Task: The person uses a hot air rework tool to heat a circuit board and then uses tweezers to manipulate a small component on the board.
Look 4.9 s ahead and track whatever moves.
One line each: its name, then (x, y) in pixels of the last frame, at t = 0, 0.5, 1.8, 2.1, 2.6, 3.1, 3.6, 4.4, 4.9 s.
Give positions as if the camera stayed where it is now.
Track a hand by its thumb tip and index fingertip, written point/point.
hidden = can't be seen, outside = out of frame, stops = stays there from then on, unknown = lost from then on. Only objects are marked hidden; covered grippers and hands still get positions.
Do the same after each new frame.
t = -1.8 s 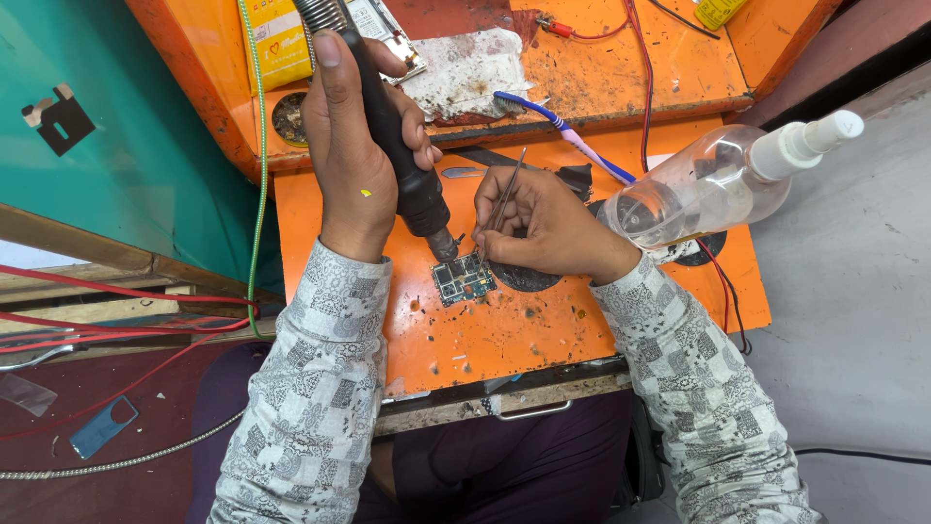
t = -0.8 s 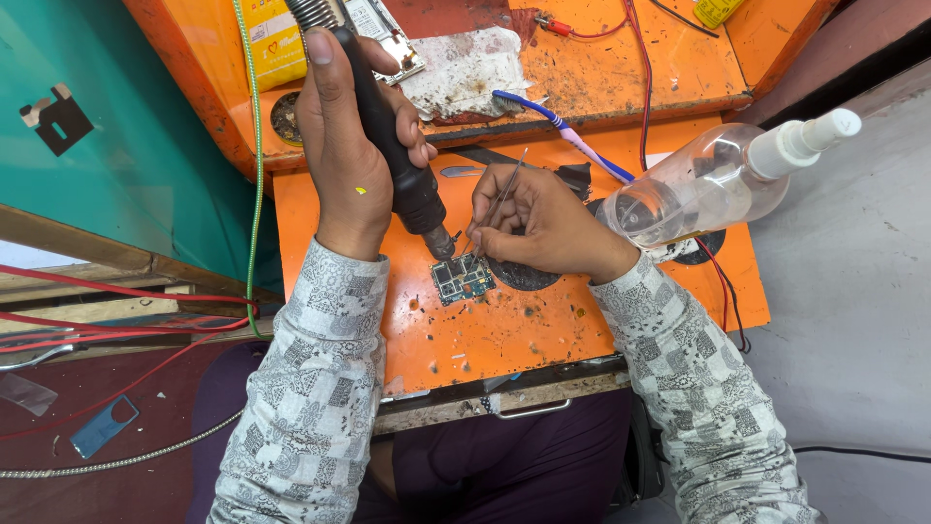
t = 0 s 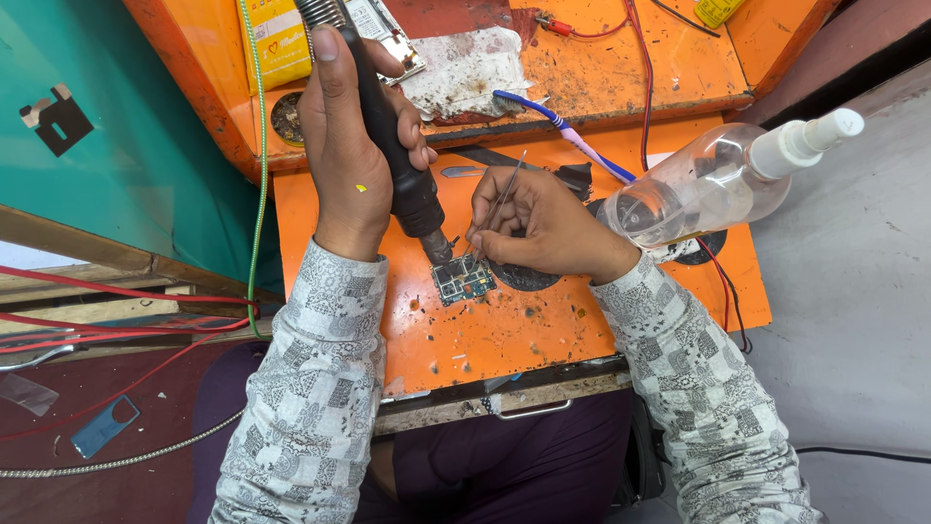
left hand: (311, 40)/(390, 76) (315, 39)/(391, 76) (317, 44)/(390, 80) (307, 44)/(386, 75) (300, 45)/(383, 77) (301, 46)/(385, 82) (304, 59)/(386, 81) stops

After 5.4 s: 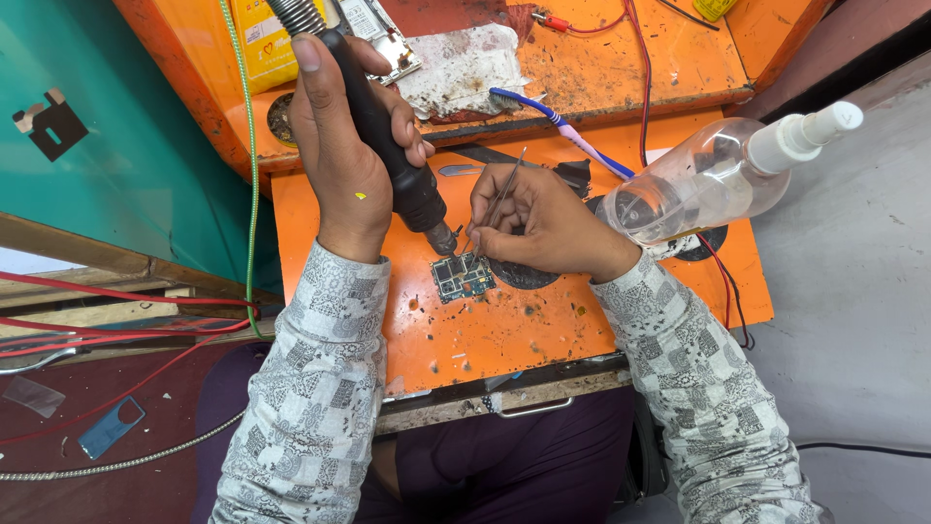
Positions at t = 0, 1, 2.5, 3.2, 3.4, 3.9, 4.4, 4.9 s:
metal tweezers: (495, 204) (494, 205) (494, 206) (493, 205) (493, 205) (494, 203) (503, 195) (519, 178)
left hand: (295, 62)/(380, 81) (292, 61)/(379, 81) (283, 34)/(370, 76) (268, 39)/(363, 81) (272, 41)/(365, 81) (277, 44)/(370, 83) (285, 65)/(374, 84) (297, 72)/(385, 91)
right hand: (475, 238)/(482, 216) (472, 239)/(482, 220) (475, 238)/(482, 216) (474, 237)/(481, 215) (474, 238)/(481, 215) (474, 237)/(483, 215) (483, 230)/(490, 209) (499, 207)/(507, 187)

